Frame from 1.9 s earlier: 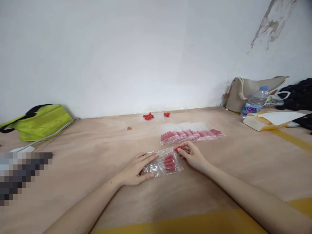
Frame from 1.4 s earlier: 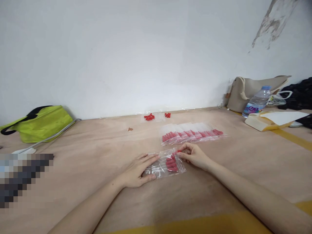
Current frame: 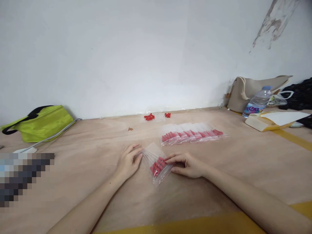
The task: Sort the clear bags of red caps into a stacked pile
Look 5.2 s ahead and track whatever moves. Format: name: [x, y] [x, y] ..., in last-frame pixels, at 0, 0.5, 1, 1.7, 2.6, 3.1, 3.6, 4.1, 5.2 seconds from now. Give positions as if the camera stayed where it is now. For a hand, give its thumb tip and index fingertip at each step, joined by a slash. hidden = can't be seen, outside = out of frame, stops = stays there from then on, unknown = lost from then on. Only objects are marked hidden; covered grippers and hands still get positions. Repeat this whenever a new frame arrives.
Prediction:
clear bag of red-capped droppers: [156, 162] [150, 151] [151, 145] [152, 142] [151, 142] [151, 140] [152, 140] [153, 142] [130, 141]
left hand: [142, 154]/[145, 150] [150, 159]/[153, 148] [146, 158]/[150, 152] [155, 152]/[156, 149] [154, 150]/[155, 150] [145, 148]/[148, 146] [139, 148]/[142, 148] [157, 155]/[159, 142] [162, 144]/[160, 140]
right hand: [173, 170]/[164, 164] [163, 154]/[158, 154] [164, 151]/[163, 152] [162, 148]/[164, 151] [162, 148]/[161, 149] [163, 146]/[161, 147] [167, 145]/[164, 146] [162, 151]/[161, 144] [173, 138]/[170, 139]

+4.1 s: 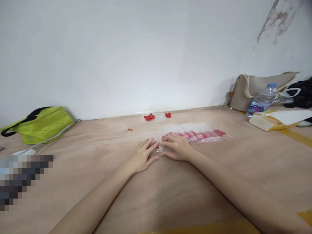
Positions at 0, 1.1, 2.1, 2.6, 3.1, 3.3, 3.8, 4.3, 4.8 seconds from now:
clear bag of red-capped droppers: [153, 143] [128, 142] stops
clear bag of red-capped droppers: [169, 131] [166, 135] [156, 138] [155, 139] [150, 140] [151, 141] [155, 138] [155, 142] [151, 143]
left hand: [157, 156]/[159, 143] [162, 145]/[160, 141] [149, 148]/[151, 147] [154, 148]/[155, 146] [158, 150]/[157, 151] [157, 149]/[158, 149] [148, 145]/[150, 146] [147, 140]/[147, 137] [152, 143]/[150, 140]
right hand: [162, 153]/[161, 145] [174, 139]/[171, 139] [169, 142]/[170, 145] [167, 143]/[168, 146] [163, 147]/[164, 149] [163, 146]/[164, 148] [169, 142]/[167, 144] [168, 143]/[167, 146] [166, 151]/[164, 153]

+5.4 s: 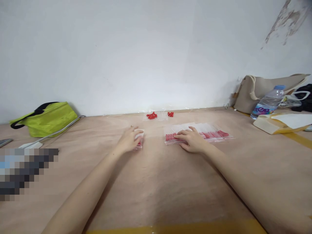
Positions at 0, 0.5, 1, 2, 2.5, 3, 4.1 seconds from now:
clear bag of red-capped droppers: [134, 140] [123, 140] stops
clear bag of red-capped droppers: [173, 135] [159, 140] [160, 138] [161, 137] [162, 136] [163, 136] [160, 138]
left hand: [142, 138]/[143, 134] [154, 150]/[155, 140] [157, 150]/[159, 145] [152, 144]/[154, 145] [157, 146]/[158, 146] [157, 147]/[160, 147] [152, 138]/[154, 136]
right hand: [181, 143]/[174, 138] [168, 146]/[161, 144] [171, 143]/[171, 145] [175, 139]/[174, 143] [163, 143]/[162, 146] [162, 143]/[163, 146] [172, 141]/[172, 144]

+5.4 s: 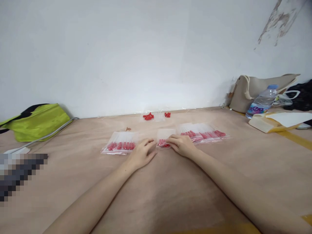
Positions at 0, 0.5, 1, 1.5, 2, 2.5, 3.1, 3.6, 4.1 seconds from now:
clear bag of red-capped droppers: [166, 138] [160, 140] [160, 140] [160, 139] [161, 138] [161, 138] [155, 144] [132, 141] [134, 140]
clear bag of red-capped droppers: [189, 132] [189, 132] [189, 132] [189, 132] [189, 132] [189, 132] [189, 132] [187, 133] [175, 137]
left hand: [154, 149]/[157, 142] [154, 151]/[157, 150] [151, 148]/[152, 150] [153, 149]/[155, 148] [154, 148]/[155, 149] [153, 149]/[152, 151] [154, 144]/[153, 140] [131, 142]/[132, 138] [158, 151]/[161, 147]
right hand: [170, 142]/[165, 142] [173, 147]/[167, 145] [172, 145]/[174, 149] [164, 146]/[164, 147] [160, 146]/[161, 149] [175, 142]/[174, 144] [165, 154]/[166, 153] [190, 144]/[187, 136] [178, 144]/[170, 141]

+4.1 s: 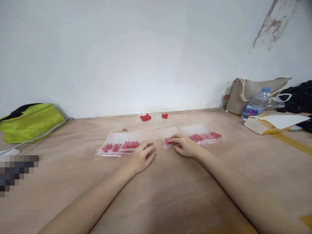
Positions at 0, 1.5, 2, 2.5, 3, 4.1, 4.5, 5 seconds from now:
clear bag of red-capped droppers: [171, 138] [160, 139] [161, 139] [161, 139] [160, 138] [137, 143] [134, 142] [134, 142]
clear bag of red-capped droppers: hidden [192, 134] [192, 134] [192, 134] [192, 134] [177, 138] [168, 139] [168, 138]
left hand: [155, 153]/[157, 149] [154, 149]/[155, 150] [154, 149]/[156, 149] [153, 149]/[154, 149] [151, 141]/[153, 139] [147, 148]/[146, 147] [155, 152]/[155, 150] [163, 148]/[164, 148]
right hand: [175, 146]/[167, 143] [161, 148]/[161, 149] [160, 146]/[160, 149] [173, 141]/[172, 144] [170, 143]/[174, 144] [174, 150]/[173, 138] [171, 154]/[167, 138] [174, 149]/[170, 142]

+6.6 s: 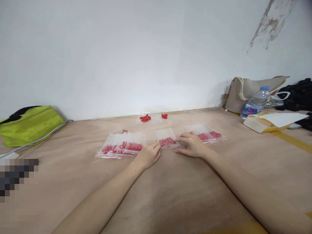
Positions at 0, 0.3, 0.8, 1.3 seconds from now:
right hand: [177, 149]/[174, 142] [179, 143]/[179, 145] [177, 143]/[177, 145] [173, 144]/[174, 145]

